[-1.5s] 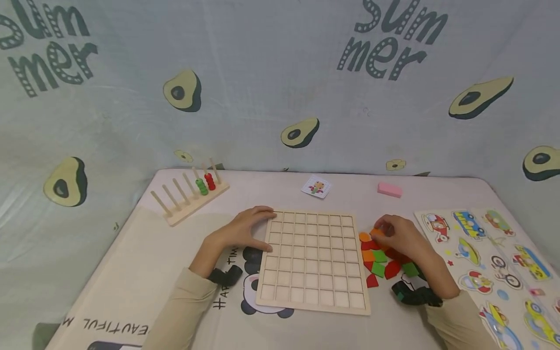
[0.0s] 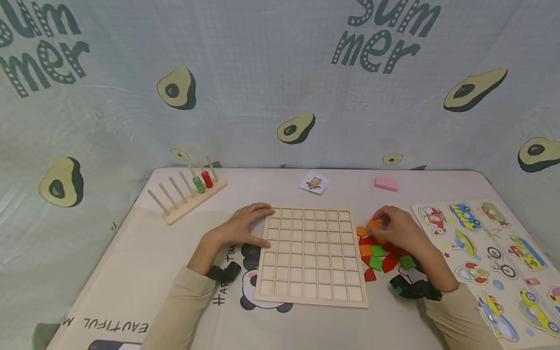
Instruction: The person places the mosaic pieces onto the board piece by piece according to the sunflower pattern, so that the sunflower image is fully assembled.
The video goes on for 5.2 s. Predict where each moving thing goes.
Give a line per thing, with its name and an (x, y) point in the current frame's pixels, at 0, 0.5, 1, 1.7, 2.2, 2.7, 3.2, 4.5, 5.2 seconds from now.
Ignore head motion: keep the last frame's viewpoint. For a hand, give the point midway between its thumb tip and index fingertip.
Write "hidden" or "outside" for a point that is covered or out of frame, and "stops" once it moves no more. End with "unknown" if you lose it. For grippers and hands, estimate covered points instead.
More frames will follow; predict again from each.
orange square tile: (374, 225) (359, 226) (339, 225) (317, 226) (309, 224) stops
right hand: (367, 226) (354, 226) (333, 226) (312, 227) (306, 226) (305, 227) (316, 224) (355, 240) (357, 240)

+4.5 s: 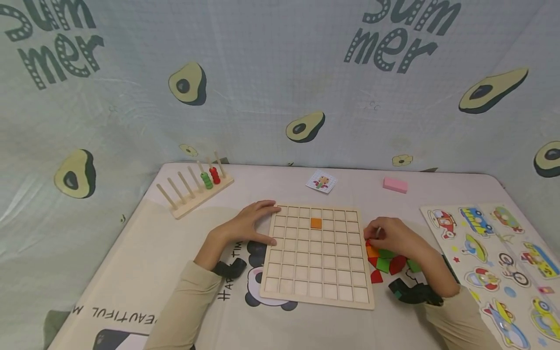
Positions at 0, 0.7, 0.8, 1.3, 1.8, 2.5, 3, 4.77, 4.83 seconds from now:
red triangle tile: (368, 242) (368, 241) (369, 241) (369, 241) (369, 241) (364, 238) (346, 236) (328, 222) (328, 222)
right hand: (362, 241) (365, 241) (364, 241) (365, 242) (365, 242) (359, 239) (343, 236) (322, 224) (323, 225)

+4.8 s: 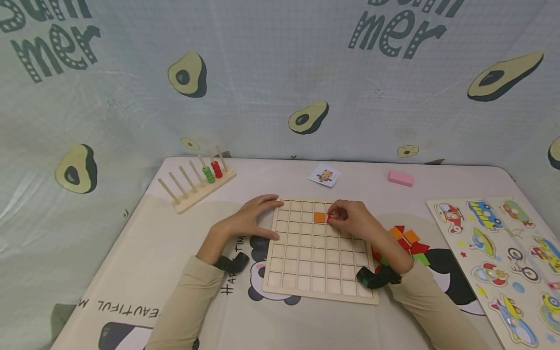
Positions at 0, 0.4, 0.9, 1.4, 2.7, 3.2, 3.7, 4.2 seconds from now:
red triangle tile: (401, 228) (401, 228) (401, 228) hidden (402, 228) (401, 224) (399, 220) (382, 222)
right hand: (325, 219) (326, 220) (338, 219) (358, 225) (397, 233) (393, 231) (390, 225) (376, 225)

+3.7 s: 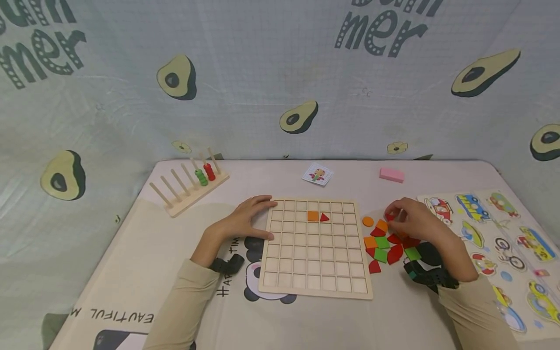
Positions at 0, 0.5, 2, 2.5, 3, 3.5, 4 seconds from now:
red triangle tile: (390, 216) (373, 218) (306, 216) (300, 217) stops
right hand: (381, 221) (368, 222) (302, 219) (298, 220) (298, 218) (298, 218) (312, 218)

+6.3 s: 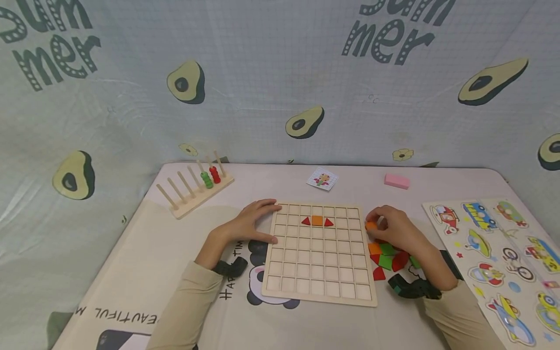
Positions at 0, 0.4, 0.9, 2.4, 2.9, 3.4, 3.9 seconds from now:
orange circle tile: (371, 226) (363, 227) (343, 234) (316, 232) stops
right hand: (364, 227) (356, 228) (336, 236) (311, 236) (314, 236) (337, 235) (358, 233)

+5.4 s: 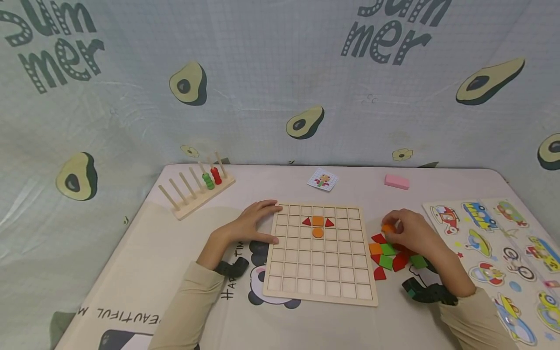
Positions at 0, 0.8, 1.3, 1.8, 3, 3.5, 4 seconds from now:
orange square tile: (388, 228) (370, 231) (357, 233) (338, 233) (330, 232) stops
right hand: (379, 231) (361, 232) (350, 234) (333, 236) (328, 236) (339, 232) (353, 235)

